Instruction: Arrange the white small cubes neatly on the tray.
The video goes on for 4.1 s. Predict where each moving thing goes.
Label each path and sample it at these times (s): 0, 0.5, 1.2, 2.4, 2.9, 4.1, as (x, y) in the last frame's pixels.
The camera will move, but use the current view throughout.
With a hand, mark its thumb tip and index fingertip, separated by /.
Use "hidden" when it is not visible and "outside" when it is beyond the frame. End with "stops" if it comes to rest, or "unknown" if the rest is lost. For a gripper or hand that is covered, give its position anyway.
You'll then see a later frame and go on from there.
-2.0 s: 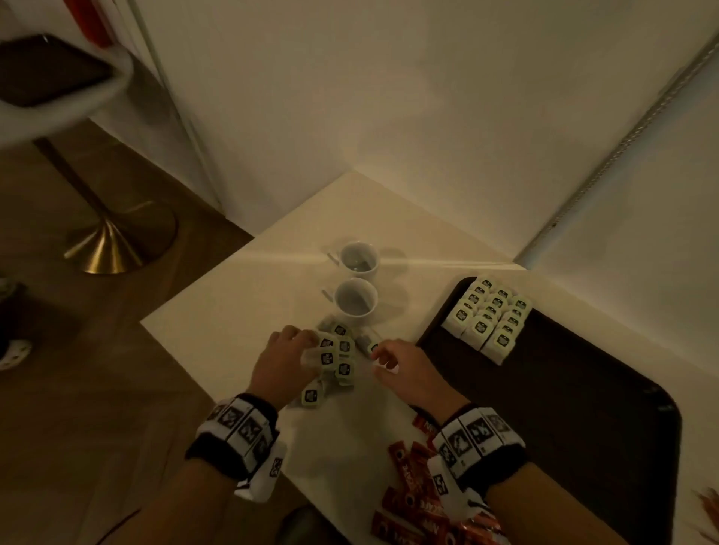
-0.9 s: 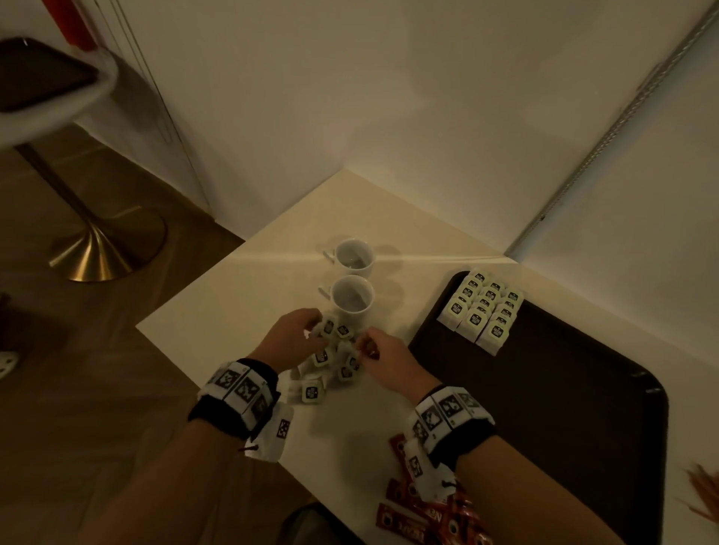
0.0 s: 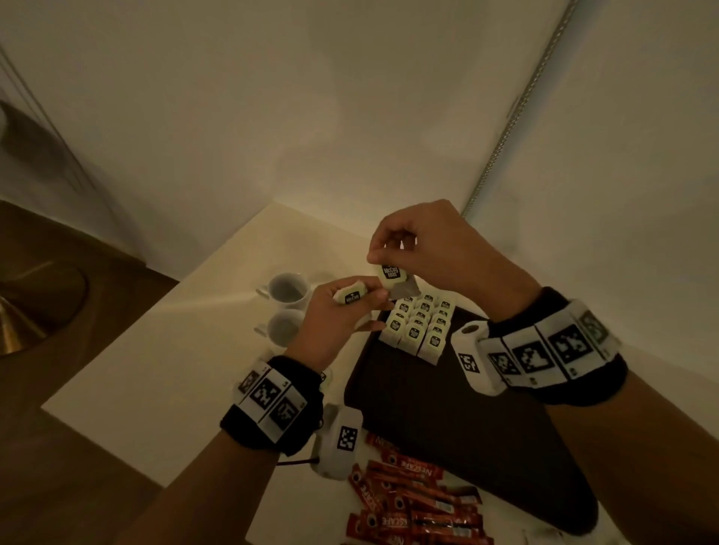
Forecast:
white tea bag with dark label: (397, 280) (395, 276) (397, 269) (412, 290) (388, 346) (391, 334)
white tea bag with dark label: hidden hidden hidden (340, 304) (324, 301) (384, 273)
left hand: (384, 290)/(386, 285) (378, 268)/(390, 270) (399, 269)/(397, 264) (331, 266)/(357, 273) (293, 267)/(341, 275) (364, 272)/(371, 269)
right hand: (365, 255)/(369, 253) (366, 249)/(370, 240) (374, 238)/(388, 245) (415, 270)/(413, 269) (398, 338)/(397, 337) (369, 247)/(363, 244)

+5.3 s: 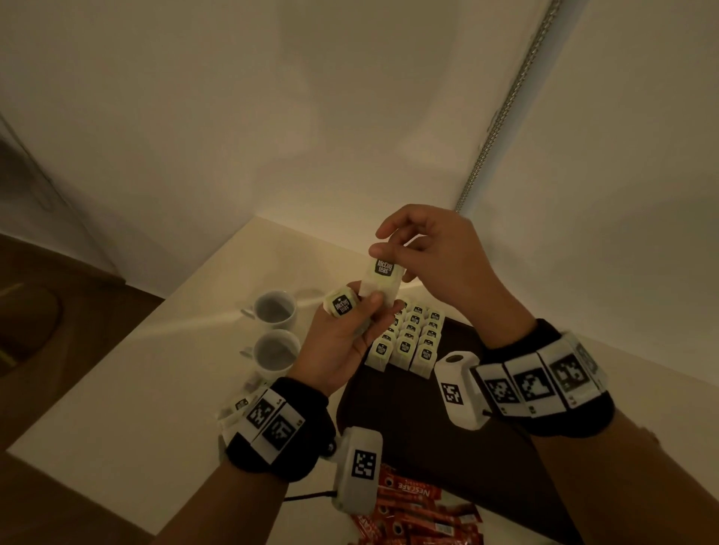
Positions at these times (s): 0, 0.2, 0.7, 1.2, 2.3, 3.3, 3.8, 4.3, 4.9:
white tea bag with dark label: (382, 279) (387, 281) (403, 361) stops
white tea bag with dark label: (342, 305) (351, 307) (311, 326) (307, 326) (369, 289) (411, 299) (422, 390) (419, 369) (418, 368)
left hand: (375, 296)/(380, 282) (386, 301)/(387, 292) (306, 289)/(334, 292) (290, 290)/(328, 295) (368, 284)/(385, 280) (352, 328)/(357, 311) (238, 434)/(246, 420) (196, 450)/(213, 438) (230, 442)/(228, 428)
right hand: (370, 246)/(380, 236) (378, 250)/(388, 240) (408, 349)/(401, 340) (407, 356)/(408, 346) (359, 264)/(356, 265) (411, 272)/(410, 272) (431, 378)/(426, 373) (428, 357)/(429, 356) (298, 399)/(310, 381)

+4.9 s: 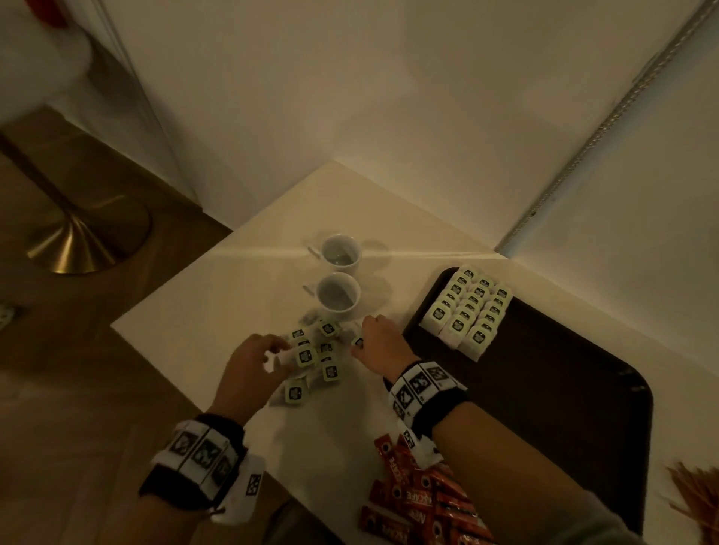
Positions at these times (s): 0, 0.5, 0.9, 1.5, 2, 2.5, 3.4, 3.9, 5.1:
white tea bag with dark label: hidden hidden hidden hidden (430, 292) (492, 261) (492, 243) (495, 230) (430, 329)
left hand: (289, 363)/(289, 351) (296, 347)/(290, 343) (278, 319)/(281, 312) (321, 305)/(317, 321) (410, 287)/(430, 303) (457, 257)/(466, 247) (485, 240)/(479, 250) (485, 261)/(499, 256) (356, 237)/(397, 257)
right hand: (352, 342)/(365, 328) (340, 368)/(348, 360) (317, 390)/(326, 375) (343, 359)/(340, 346) (424, 293)/(423, 276) (478, 240)/(488, 239) (496, 215)/(502, 227) (498, 201)/(493, 190) (442, 317)/(440, 318)

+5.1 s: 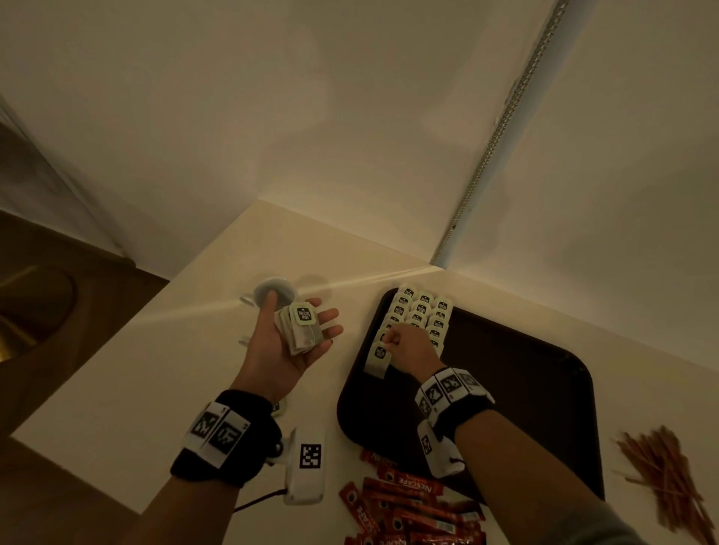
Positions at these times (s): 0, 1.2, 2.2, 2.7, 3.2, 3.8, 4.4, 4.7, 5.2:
white tea bag with dark label: (304, 324) (364, 282) (391, 285) (400, 380) (403, 364) stops
white tea bag with dark label: hidden hidden hidden (322, 315) (326, 318) (357, 312) (370, 257) (368, 264) (372, 252)
white tea bag with dark label: hidden hidden hidden hidden hidden hidden (350, 280) (334, 279) (343, 289)
left hand: (277, 287)/(323, 299) (357, 282)/(361, 279) (334, 285)/(352, 287) (304, 279)/(344, 286) (293, 276)/(349, 291) (328, 262)/(385, 289) (388, 275)/(383, 251) (368, 260)/(378, 251) (382, 277)/(387, 261)
right hand: (387, 343)/(386, 344) (356, 251)/(357, 256) (398, 257)/(397, 260) (409, 366)/(407, 365) (407, 329)/(409, 330) (349, 312)/(353, 287) (360, 225)/(354, 218) (357, 236)/(364, 233) (374, 222)/(382, 227)

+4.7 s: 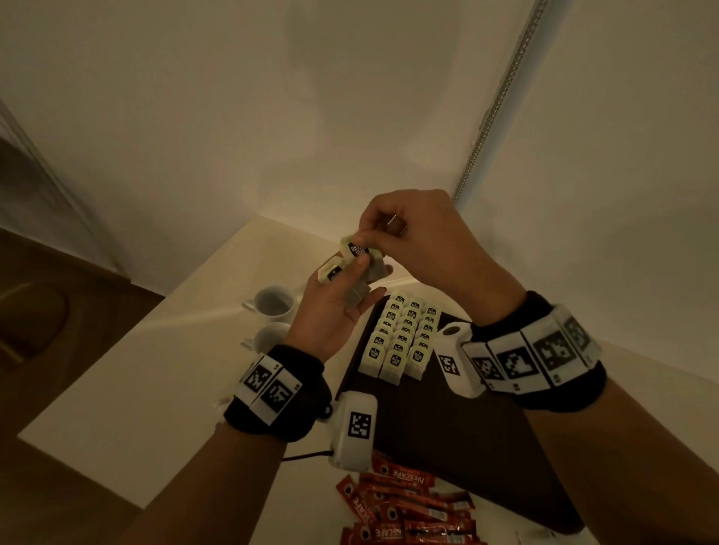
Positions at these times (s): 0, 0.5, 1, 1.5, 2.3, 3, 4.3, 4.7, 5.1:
white tea bag with dark label: (363, 256) (366, 245) (424, 325) (417, 376) stops
white tea bag with dark label: (334, 273) (341, 282) (324, 317) (328, 319) (357, 285) (369, 261) (371, 380) (366, 370) (366, 370)
left hand: (363, 256)/(371, 249) (375, 270)/(379, 259) (305, 276)/(352, 286) (307, 277)/(355, 291) (369, 278)/(372, 268) (373, 280)/(390, 273) (226, 390)/(241, 384) (205, 400)/(221, 393) (228, 400)/(219, 381)
right hand: (353, 234)/(359, 233) (368, 223)/(375, 227) (426, 310)/(422, 306) (426, 368)/(424, 364) (358, 272)/(355, 267) (360, 227)/(359, 230) (376, 369)/(376, 365) (378, 358)/(377, 356) (359, 371)/(357, 368)

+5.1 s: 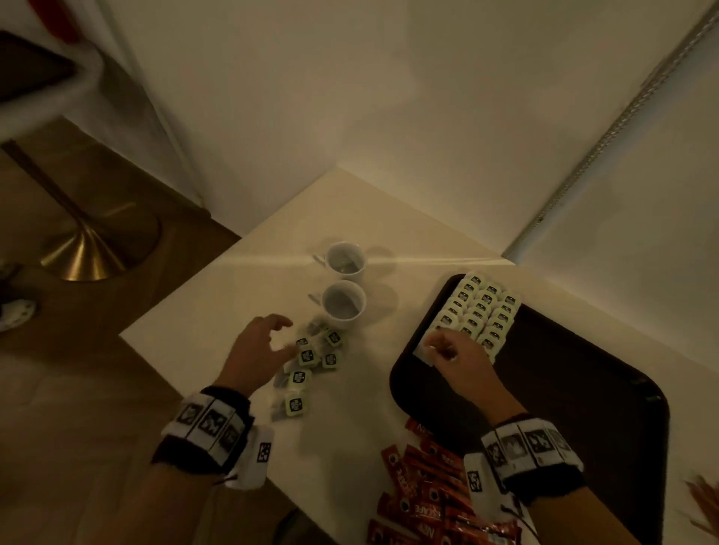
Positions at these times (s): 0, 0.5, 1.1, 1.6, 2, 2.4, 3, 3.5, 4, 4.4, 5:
white tea bag with dark label: hidden hidden hidden (388, 382) (399, 343) (420, 342) (499, 287) (511, 286) (493, 267) (498, 271) (495, 278)
small bunch of white tea bags: (304, 353) (298, 345) (301, 379) (364, 357) (352, 316) (343, 311) (433, 269) (439, 257) (441, 248) (443, 247) (408, 281)
left hand: (296, 346)/(290, 326) (292, 346)/(287, 338) (302, 402)/(300, 380) (386, 379)/(370, 377) (387, 331)/(375, 337) (372, 319)/(372, 325) (501, 272)/(497, 274) (496, 258)/(494, 263) (483, 242)/(485, 252) (487, 243)/(488, 249) (440, 266)/(452, 277)
right hand: (426, 348)/(425, 345) (472, 410)/(465, 404) (461, 411)/(456, 407) (422, 372)/(415, 354) (407, 322)/(399, 315) (427, 321)/(420, 320) (476, 244)/(504, 247) (510, 232)/(525, 267) (526, 267)/(531, 196) (501, 239)/(497, 219) (511, 254)/(507, 252)

